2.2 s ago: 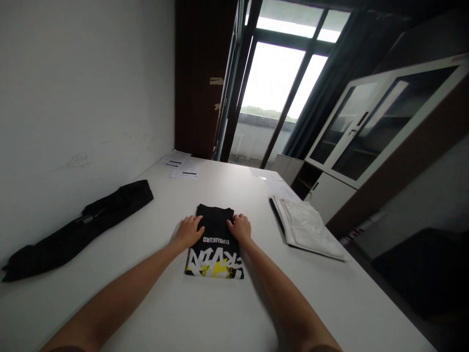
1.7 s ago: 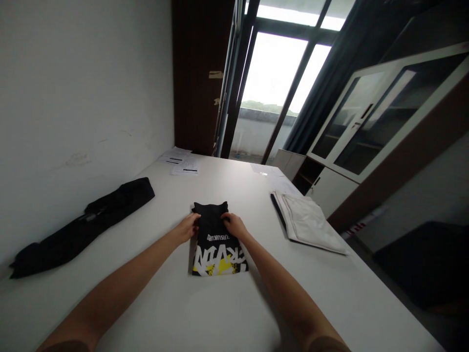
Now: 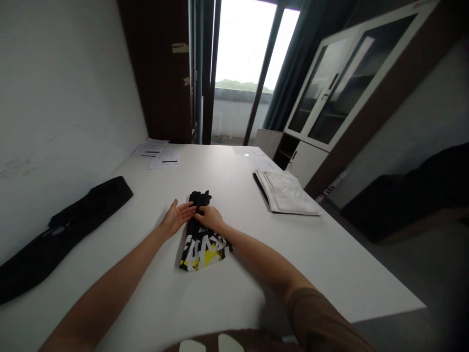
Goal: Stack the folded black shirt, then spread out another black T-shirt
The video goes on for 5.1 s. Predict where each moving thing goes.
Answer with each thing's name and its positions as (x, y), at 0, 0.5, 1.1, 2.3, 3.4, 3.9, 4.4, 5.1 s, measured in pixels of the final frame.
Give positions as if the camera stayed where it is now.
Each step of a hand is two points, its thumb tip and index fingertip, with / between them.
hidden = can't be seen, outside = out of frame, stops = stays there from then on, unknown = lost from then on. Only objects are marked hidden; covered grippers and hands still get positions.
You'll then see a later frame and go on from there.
folded black shirt with white and yellow print: (204, 235) (217, 210) hidden (284, 192) (289, 192) stops
black Nike T-shirt: (64, 233) (64, 233) (64, 233) (64, 233) (65, 229) (155, 225) (238, 248) (231, 249)
left hand: (179, 200)/(194, 203) (180, 199)/(190, 202) (186, 202)/(193, 205) (191, 205)/(195, 206) (92, 224)/(71, 214) (177, 213)/(170, 208) (195, 216)/(194, 212) (177, 206)/(175, 198)
right hand: (196, 214)/(199, 216) (220, 190)/(223, 195) unknown

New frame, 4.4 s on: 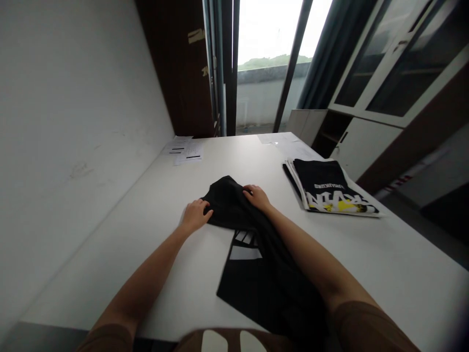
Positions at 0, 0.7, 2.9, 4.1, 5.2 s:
black Nike T-shirt: (258, 249) (249, 250) (252, 243) (221, 224) (227, 224)
left hand: (214, 211)/(213, 207) (197, 201)/(196, 193) (197, 190)/(201, 189) (179, 181)/(174, 177) (241, 294)/(257, 266)
right hand: (245, 191)/(242, 188) (222, 206)/(221, 198) (265, 176)/(265, 172) (270, 165)/(269, 169) (269, 180)/(268, 185)

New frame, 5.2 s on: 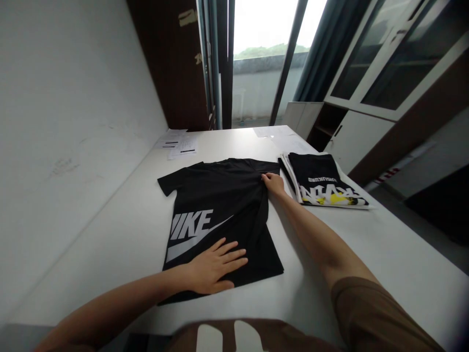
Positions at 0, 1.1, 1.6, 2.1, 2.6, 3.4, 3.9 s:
black Nike T-shirt: (220, 221) (210, 223) (208, 221) (213, 223) stops
left hand: (235, 289)/(250, 261) (199, 194)/(194, 186) (237, 235)/(243, 218) (237, 247)/(244, 227) (209, 205)/(208, 195) (195, 190)/(191, 183) (246, 239)/(248, 218)
right hand: (264, 175)/(263, 180) (265, 233)/(280, 239) (251, 194)/(249, 192) (257, 180)/(260, 179) (253, 180)/(252, 174) (257, 182)/(258, 177) (258, 182)/(261, 177)

